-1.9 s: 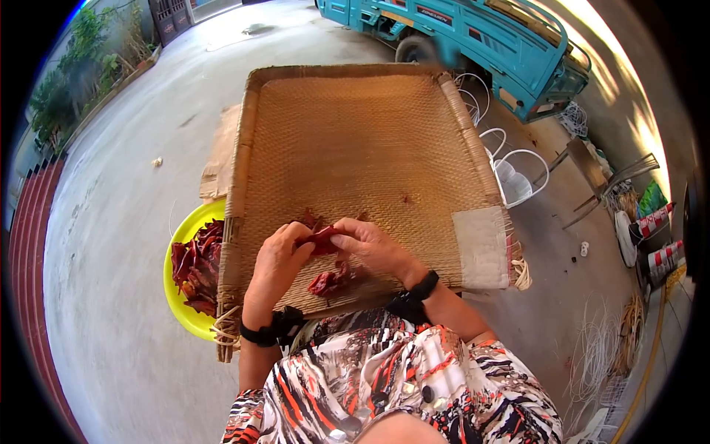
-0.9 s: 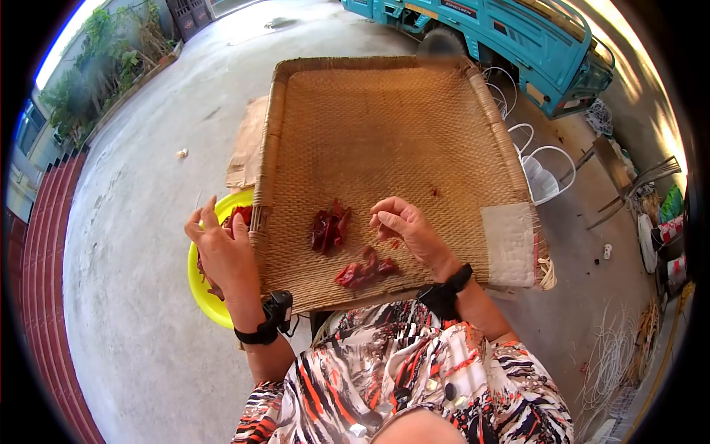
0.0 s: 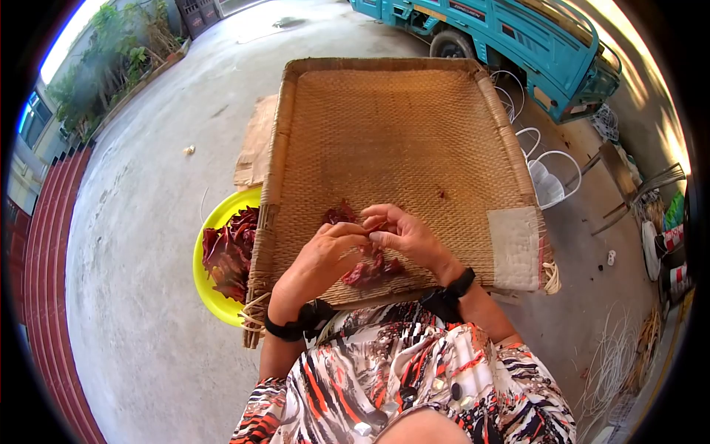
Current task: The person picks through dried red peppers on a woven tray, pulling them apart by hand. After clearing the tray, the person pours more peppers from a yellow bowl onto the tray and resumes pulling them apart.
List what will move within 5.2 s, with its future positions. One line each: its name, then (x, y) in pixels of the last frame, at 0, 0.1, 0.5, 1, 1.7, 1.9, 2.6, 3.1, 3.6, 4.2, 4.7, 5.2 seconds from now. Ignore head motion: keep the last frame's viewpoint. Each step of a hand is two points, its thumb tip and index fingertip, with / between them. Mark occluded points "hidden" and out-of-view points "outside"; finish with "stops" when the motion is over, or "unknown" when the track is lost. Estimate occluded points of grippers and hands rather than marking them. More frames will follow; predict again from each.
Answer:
dried red pepper: (369, 230) (374, 229) (371, 233) (212, 203) hidden hidden hidden hidden hidden hidden hidden hidden
dried red pepper: (332, 218) (332, 218) (332, 218) (332, 218) (334, 223) (344, 229) (366, 241) (235, 206) hidden hidden hidden hidden
left hand: (358, 256)/(362, 241) (365, 258)/(368, 243) (375, 262)/(380, 249) (246, 222)/(223, 207) (336, 253)/(333, 234) (348, 241)/(347, 228) (367, 245)/(368, 238) (256, 216)/(248, 209) (373, 258)/(377, 224) (365, 261)/(369, 246) (358, 259)/(362, 245) (367, 232)/(365, 223)
right hand: (373, 231)/(365, 220) (372, 234)/(363, 225) (376, 229)/(371, 228) (382, 222)/(376, 217) (382, 224)/(375, 221) (382, 222)/(377, 215) (387, 225)/(377, 227) (389, 217)/(379, 214) (387, 219)/(378, 217) (396, 215)/(390, 212) (394, 217)/(389, 216) (374, 235)/(366, 235)

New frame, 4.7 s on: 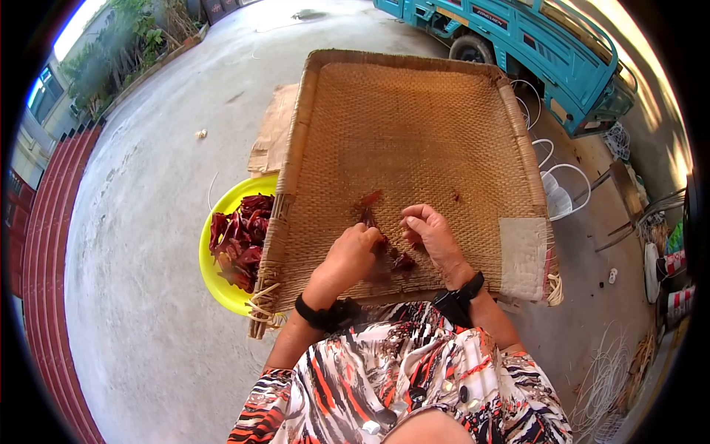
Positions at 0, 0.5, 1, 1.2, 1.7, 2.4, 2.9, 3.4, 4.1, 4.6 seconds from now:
dried red pepper: hidden (385, 234) (385, 237) (385, 232) (388, 225) (292, 175) (352, 180) stops
dried red pepper: hidden hidden hidden hidden hidden (368, 232) (368, 232) (373, 233) (375, 219) (388, 233)
left hand: (370, 255)/(375, 242) (383, 229)/(382, 220) (381, 223)/(379, 220) (380, 221)/(379, 225) (376, 218)/(373, 218) (291, 191)/(280, 175) (392, 274)/(401, 257) (366, 249)/(370, 236) (366, 208)/(371, 216) (378, 220)/(380, 228)
right hand: (409, 216)/(405, 215) (390, 233)/(381, 232) (390, 236)/(383, 232) (391, 234)/(386, 232) (404, 219)/(395, 220) (406, 218)/(398, 218) (407, 218)/(399, 217) (408, 216)/(401, 216) (390, 232)/(386, 222) (391, 243)/(384, 242)

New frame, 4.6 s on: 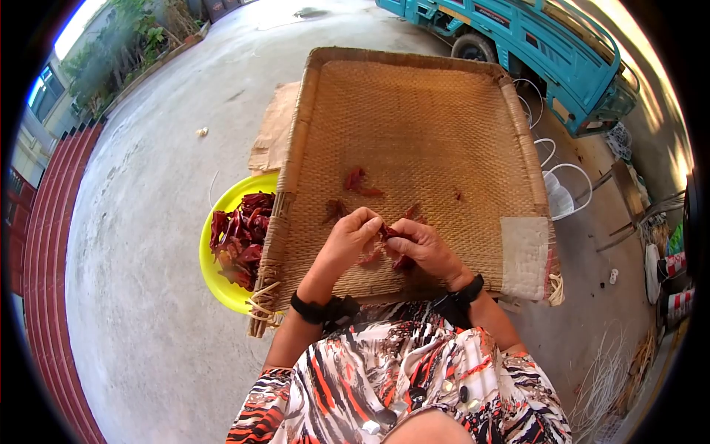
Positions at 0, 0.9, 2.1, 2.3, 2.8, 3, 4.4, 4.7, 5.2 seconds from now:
dried red pepper: (354, 178) (354, 178) (354, 178) (354, 178) (355, 180) hidden (357, 217) (356, 219) (293, 189)
thin orange-red pepper: (371, 192) (371, 192) (343, 207) (264, 193) hidden hidden hidden hidden hidden
long pointed red pepper: hidden hidden hidden hidden hidden hidden hidden (371, 249) (377, 235)
left hand: (379, 219)/(381, 226) (333, 212)/(329, 196) (333, 197)/(332, 197) (259, 192)/(257, 188) (310, 196)/(304, 183) (343, 210)/(338, 198) (353, 217)/(347, 208) (360, 218)/(359, 216) (288, 189)/(291, 184)
right hand: (392, 242)/(385, 240) (398, 239)/(400, 214) (372, 225)/(364, 210) (385, 216)/(379, 203) (373, 188)/(361, 174) (366, 187)/(350, 177) (363, 223)/(368, 223) (365, 225)/(367, 227) (391, 223)/(381, 217)

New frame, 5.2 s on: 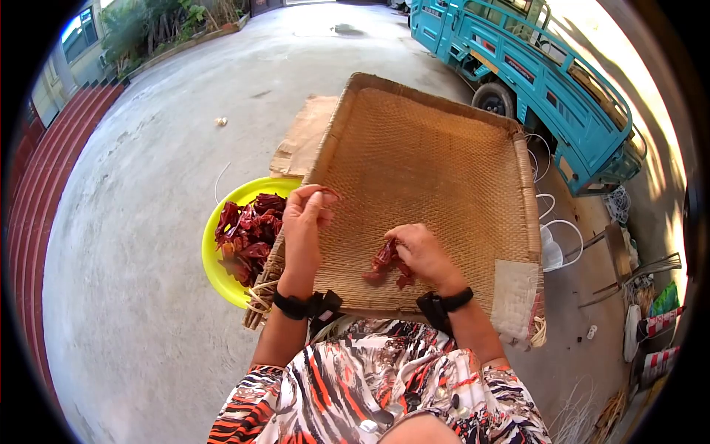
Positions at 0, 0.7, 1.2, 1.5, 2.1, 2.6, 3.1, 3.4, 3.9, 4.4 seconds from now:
long pointed red pepper: (385, 254) (394, 231) (324, 176) (287, 172) (285, 171) (263, 182) hidden hidden hidden hidden
left hand: (317, 193)/(320, 189) (384, 228)/(384, 224) (303, 186)/(303, 190) (280, 188)/(282, 191) (283, 188)/(284, 191) (271, 191)/(275, 192) (311, 190)/(311, 184) (391, 234)/(389, 225) (381, 236)/(388, 225) (307, 210)/(297, 182)
right hand: (399, 246)/(392, 238) (399, 237)/(391, 232) (426, 226)/(427, 222) (423, 246)/(429, 243) (423, 251)/(423, 244) (412, 257)/(411, 250) (406, 250)/(404, 246) (401, 244)/(399, 243) (401, 236)/(402, 223) (408, 239)/(407, 229)

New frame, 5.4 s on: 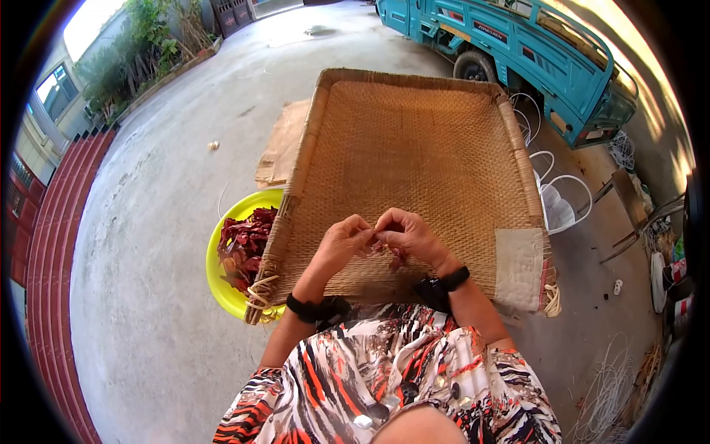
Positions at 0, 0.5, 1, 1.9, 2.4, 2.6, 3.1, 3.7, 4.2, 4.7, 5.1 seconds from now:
yellow plastic bowl: (246, 252) (246, 252) (246, 252) (246, 252) (246, 252) (246, 252) (246, 252) (255, 255) (184, 245) (265, 132) (360, 128)
heap of dried red peppers: (246, 248) (246, 248) (246, 248) (246, 248) (246, 248) (246, 248) (246, 248) (246, 248) (174, 246) (263, 133) (374, 169)
small dark red pepper piece: (398, 258) (395, 262) (399, 240) (387, 229) (344, 214) hidden hidden hidden hidden hidden hidden
left hand: (371, 230)/(371, 234) (265, 217)/(254, 213) (366, 257)/(367, 242) (387, 238)/(385, 232) (344, 216)/(338, 210) (271, 209)/(266, 206) (232, 249)/(224, 230) (237, 297)/(238, 292) (175, 298)/(170, 292) (209, 197)/(203, 176) (290, 169)/(273, 116)
right hand: (381, 236)/(379, 233) (396, 254)/(403, 249) (397, 247)/(395, 241) (385, 236)/(387, 228) (382, 233)/(379, 218) (381, 235)/(378, 225) (381, 240)/(376, 232) (379, 243)/(375, 239) (379, 237)/(375, 233) (422, 189)/(413, 187) (453, 186)/(444, 177)

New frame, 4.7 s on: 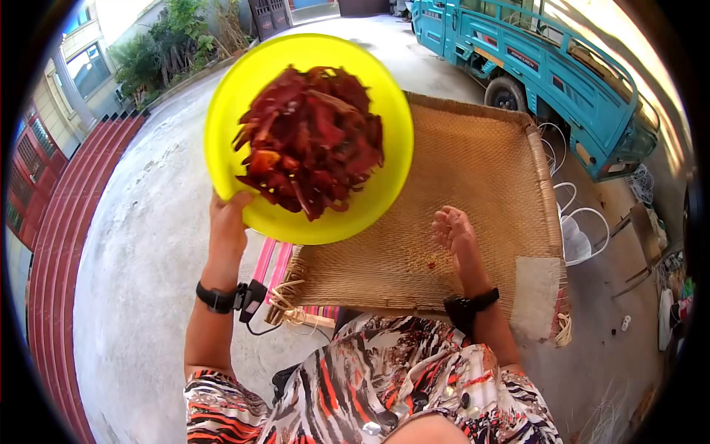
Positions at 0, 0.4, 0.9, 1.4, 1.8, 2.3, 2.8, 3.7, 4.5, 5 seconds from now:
yellow plastic bowl: (308, 139) (402, 146) (462, 111) (474, 96) (622, 187) (568, 302) (549, 314) (566, 308) stops
heap of dried red peppers: (309, 140) (410, 187) (437, 216) stops
large dried red pepper: hidden hidden hidden (454, 285) (465, 297) (454, 280) (482, 265) (469, 261) (488, 276) hidden
left hand: (247, 194)/(243, 173) (333, 178)/(322, 125) (375, 159)/(397, 111) (413, 147)/(397, 112) (455, 311)/(476, 287) (439, 298)/(460, 284) (467, 269)/(485, 246) (464, 269)/(471, 264) (472, 283)/(481, 272) (465, 300)/(474, 298)
right hand: (453, 211)/(444, 208) (482, 211)/(473, 201) (483, 213)/(492, 205) (520, 203)/(512, 187) (602, 258)/(607, 250) (571, 336)/(568, 337) (556, 335)/(554, 334) (611, 293)/(619, 289) (509, 257)/(504, 264) (582, 285)/(587, 287)

